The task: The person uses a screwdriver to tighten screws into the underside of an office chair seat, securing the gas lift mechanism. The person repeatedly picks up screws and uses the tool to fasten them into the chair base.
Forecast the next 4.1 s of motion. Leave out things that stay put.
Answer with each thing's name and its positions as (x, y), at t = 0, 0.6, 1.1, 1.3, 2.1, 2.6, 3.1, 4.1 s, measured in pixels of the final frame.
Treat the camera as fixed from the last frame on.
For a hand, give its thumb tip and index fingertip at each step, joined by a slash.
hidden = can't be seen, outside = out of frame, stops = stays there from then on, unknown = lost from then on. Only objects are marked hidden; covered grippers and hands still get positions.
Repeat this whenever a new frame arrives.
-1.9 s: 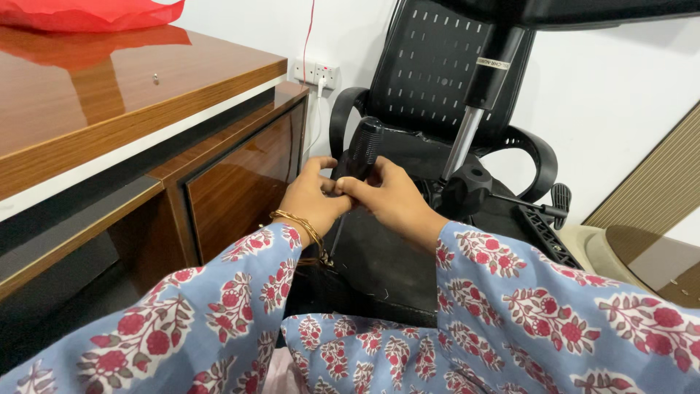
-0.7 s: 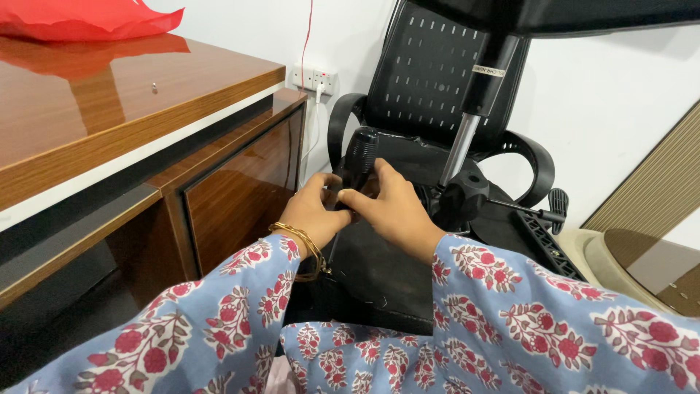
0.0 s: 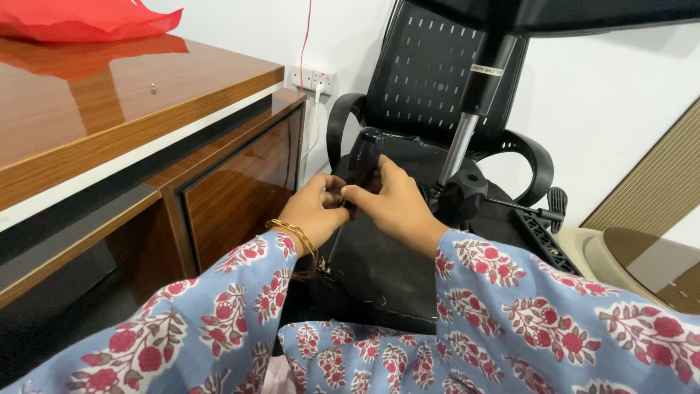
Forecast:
black-handled screwdriver: (352, 186) (349, 185) (349, 189) (348, 189) (357, 199) (356, 207) (363, 213) (368, 214)
left hand: (351, 213)/(340, 184) (354, 209)/(340, 195) (354, 208)/(342, 197) (352, 208)/(346, 192) (353, 231)/(344, 222) (320, 269)/(320, 263) stops
right hand: (348, 191)/(358, 173) (343, 183)/(355, 158) (346, 169)/(350, 152) (349, 177)/(365, 166) (362, 170)/(380, 148) (362, 180)/(390, 156) (381, 196)/(394, 176) (385, 182)/(387, 172)

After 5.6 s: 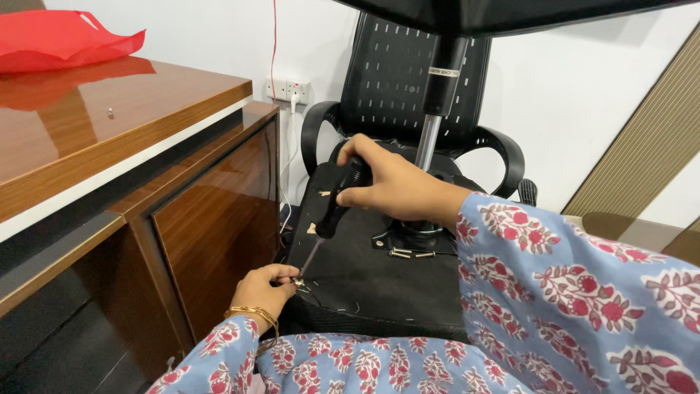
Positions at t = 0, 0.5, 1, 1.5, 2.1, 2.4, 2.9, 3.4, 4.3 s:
black-handled screwdriver: (329, 222) (306, 222) (318, 219) (322, 220) (321, 222) (314, 222) (321, 220) (322, 223) (341, 224)
right hand: (338, 200)/(341, 164) (293, 201)/(308, 161) (310, 188)/(337, 158) (313, 179)/(334, 165) (331, 195)/(328, 175) (309, 194)/(315, 168) (314, 186)/(345, 168) (327, 180)/(329, 162) (348, 181)/(382, 183)

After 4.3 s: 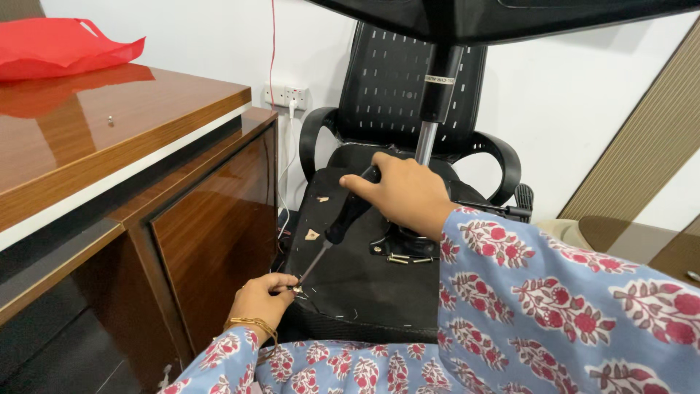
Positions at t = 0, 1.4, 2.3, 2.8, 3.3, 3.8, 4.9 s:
black-handled screwdriver: (340, 228) (338, 221) (310, 224) (333, 222) (333, 226) (319, 223) (335, 220)
left hand: (293, 294)/(294, 282) (296, 292)/(297, 284) (300, 286)/(296, 278) (300, 292)/(296, 284) (301, 291)/(297, 283) (301, 289)/(296, 283) (302, 283)/(298, 279)
right hand: (347, 184)/(381, 187) (339, 173)/(376, 165) (305, 196)/(332, 173) (329, 188)/(347, 141) (336, 190)/(372, 179) (324, 190)/(334, 173) (340, 187)/(341, 153)

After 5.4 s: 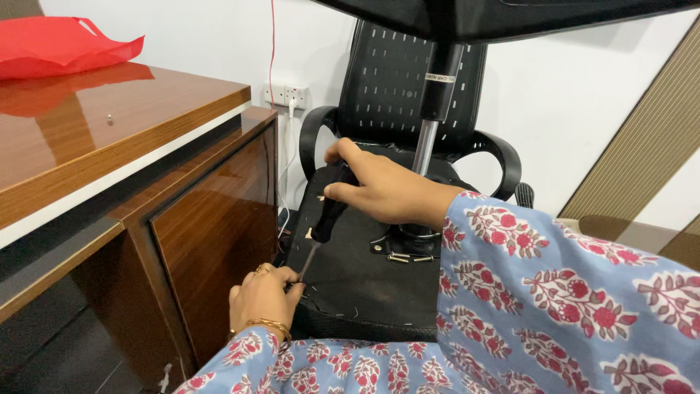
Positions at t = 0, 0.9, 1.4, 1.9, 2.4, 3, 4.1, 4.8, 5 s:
right hand: (314, 191)/(320, 156) (345, 196)/(358, 175) (326, 208)/(332, 183) (345, 197)/(374, 165) (330, 197)/(363, 183) (319, 217)/(323, 179) (325, 206)/(350, 180) stops

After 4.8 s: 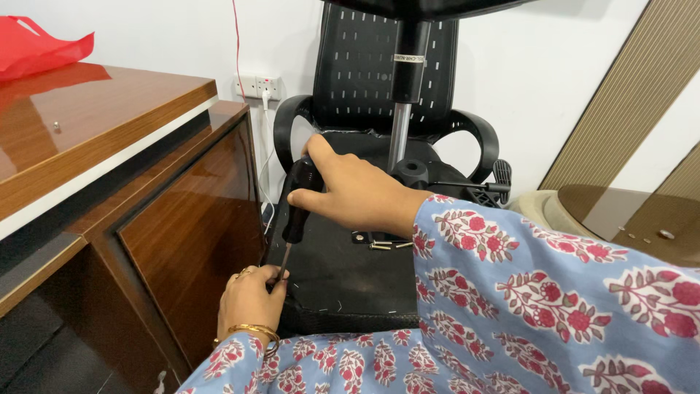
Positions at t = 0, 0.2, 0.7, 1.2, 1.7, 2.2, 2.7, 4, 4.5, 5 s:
black-handled screwdriver: (295, 227) (295, 227) (294, 226) (292, 225) (284, 228) (285, 225) (298, 222) (440, 227) (440, 235) (437, 234)
metal screw: (381, 247) (381, 247) (381, 247) (381, 247) (381, 247) (381, 247) (381, 247) (381, 247) (373, 244) (366, 240)
left hand: (284, 280)/(281, 276) (284, 281)/(281, 277) (286, 277)/(281, 275) (283, 281)/(283, 276) (283, 279)/(281, 275) (283, 280)/(281, 274) (283, 279)/(282, 273) (339, 261)/(335, 241) (378, 262)/(372, 258) (390, 252)/(377, 256)
right hand: (294, 200)/(316, 167) (294, 199)/(315, 168) (294, 197)/(302, 151) (284, 190)/(321, 167) (296, 195)/(279, 163) (282, 193)/(304, 168) (290, 179)/(333, 165) (479, 221)/(466, 237) stops

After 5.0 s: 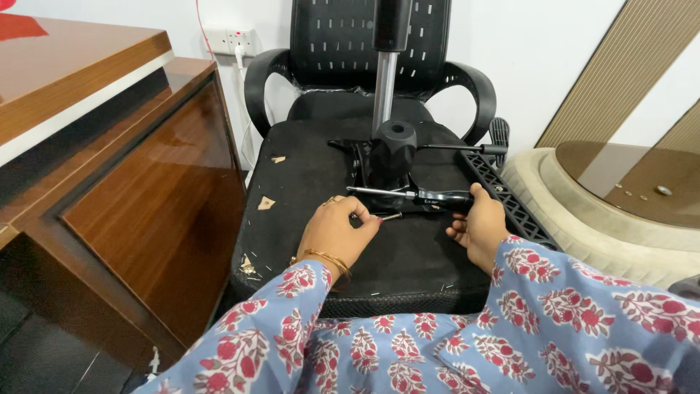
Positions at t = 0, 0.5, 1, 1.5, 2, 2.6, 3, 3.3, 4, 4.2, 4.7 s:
black-handled screwdriver: (431, 197) (433, 194) (346, 181) (299, 191) (310, 192) stops
metal screw: (345, 212) (339, 208) (268, 196) (257, 198) (263, 195) (265, 197) (260, 193) hidden hidden hidden hidden
left hand: (378, 221)/(364, 225) (337, 193)/(344, 190) (284, 200)/(277, 187) (270, 204)/(272, 197) (269, 200)/(271, 195) (268, 205)/(263, 194) (258, 201)/(260, 194) (263, 204)/(268, 192) (267, 204)/(268, 196) (263, 202)/(266, 190) (267, 206)/(265, 189)
right hand: (476, 186)/(464, 203) (480, 187)/(464, 204) (372, 178)/(372, 195) (325, 188)/(337, 201) (335, 191)/(343, 203) stops

